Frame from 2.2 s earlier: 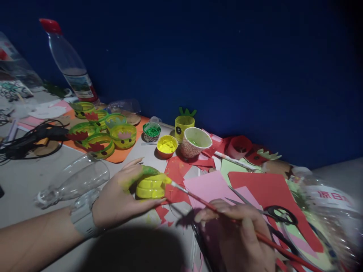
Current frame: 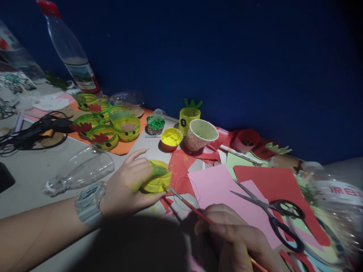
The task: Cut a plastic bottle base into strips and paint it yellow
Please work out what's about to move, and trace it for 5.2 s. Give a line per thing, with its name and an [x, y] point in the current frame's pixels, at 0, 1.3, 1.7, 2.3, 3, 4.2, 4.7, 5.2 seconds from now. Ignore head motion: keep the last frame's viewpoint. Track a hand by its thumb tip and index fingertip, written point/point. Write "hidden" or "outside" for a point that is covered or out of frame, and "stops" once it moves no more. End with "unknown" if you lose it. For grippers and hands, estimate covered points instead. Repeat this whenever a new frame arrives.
yellow-painted plastic bottle base: [157, 178] [157, 178] [155, 175] [156, 175] [156, 182] [166, 187] [162, 177] [162, 178]
red-handled paintbrush: hidden [205, 232] [220, 229] [237, 225] [258, 222] [228, 222] [242, 227] [260, 234]
left hand: [164, 188]/[163, 176] [162, 186]/[163, 173] [162, 186]/[161, 169] [163, 186]/[162, 168] [163, 197]/[162, 172] [166, 206]/[168, 178] [166, 192]/[168, 170] [168, 197]/[170, 172]

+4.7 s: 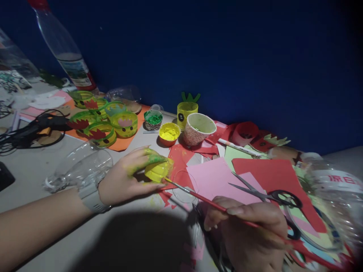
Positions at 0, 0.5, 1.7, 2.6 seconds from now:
red-handled paintbrush: [237, 213] [254, 218] [250, 220] [237, 223]

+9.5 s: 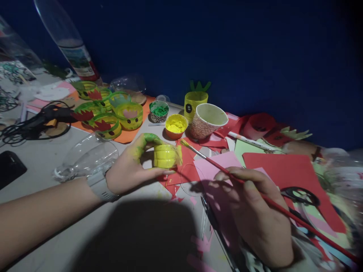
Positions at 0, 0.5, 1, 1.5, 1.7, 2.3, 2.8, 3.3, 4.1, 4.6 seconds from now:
yellow-painted plastic bottle base: [167, 156] [170, 162] [169, 162] [170, 161] [171, 162] [172, 163] [171, 164] [172, 164] [172, 166] [172, 167]
red-handled paintbrush: [267, 199] [270, 192] [269, 189] [274, 187] [275, 185] [277, 187] [275, 194] [281, 187] [275, 198] [275, 189]
left hand: [169, 172]/[161, 147] [173, 181]/[171, 156] [171, 178]/[172, 156] [172, 177]/[173, 152] [172, 179]/[172, 154] [172, 181]/[175, 158] [172, 181]/[175, 159] [172, 181]/[175, 159] [171, 184]/[177, 160] [171, 186]/[177, 161]
right hand: [242, 179]/[233, 174] [228, 175]/[228, 185] [223, 172]/[224, 181] [226, 170]/[225, 178] [239, 169]/[239, 178] [229, 171]/[228, 179] [235, 174]/[233, 183] [249, 171]/[243, 179] [243, 179]/[242, 185] [232, 174]/[228, 178]

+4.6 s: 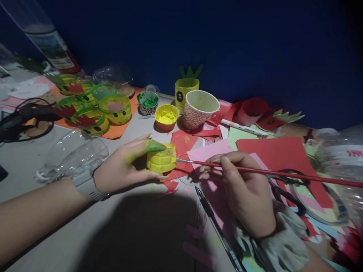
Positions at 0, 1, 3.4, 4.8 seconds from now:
red-handled paintbrush: [264, 172] [261, 186] [262, 182] [255, 191]
right hand: [221, 161]/[218, 165] [229, 175]/[226, 175] [236, 168]/[229, 169] [221, 172]/[213, 168]

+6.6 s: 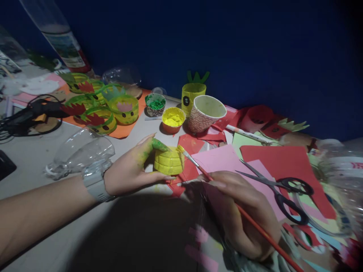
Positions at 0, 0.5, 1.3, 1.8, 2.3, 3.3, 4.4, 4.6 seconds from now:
red-handled paintbrush: hidden hidden [232, 222] [234, 222] [234, 221] [229, 223] [257, 205] [246, 216]
left hand: [169, 178]/[168, 149] [169, 178]/[168, 150] [170, 179]/[167, 153] [170, 178]/[166, 153] [170, 178]/[166, 154] [168, 182]/[163, 156] [172, 180]/[168, 156] [175, 183]/[170, 158]

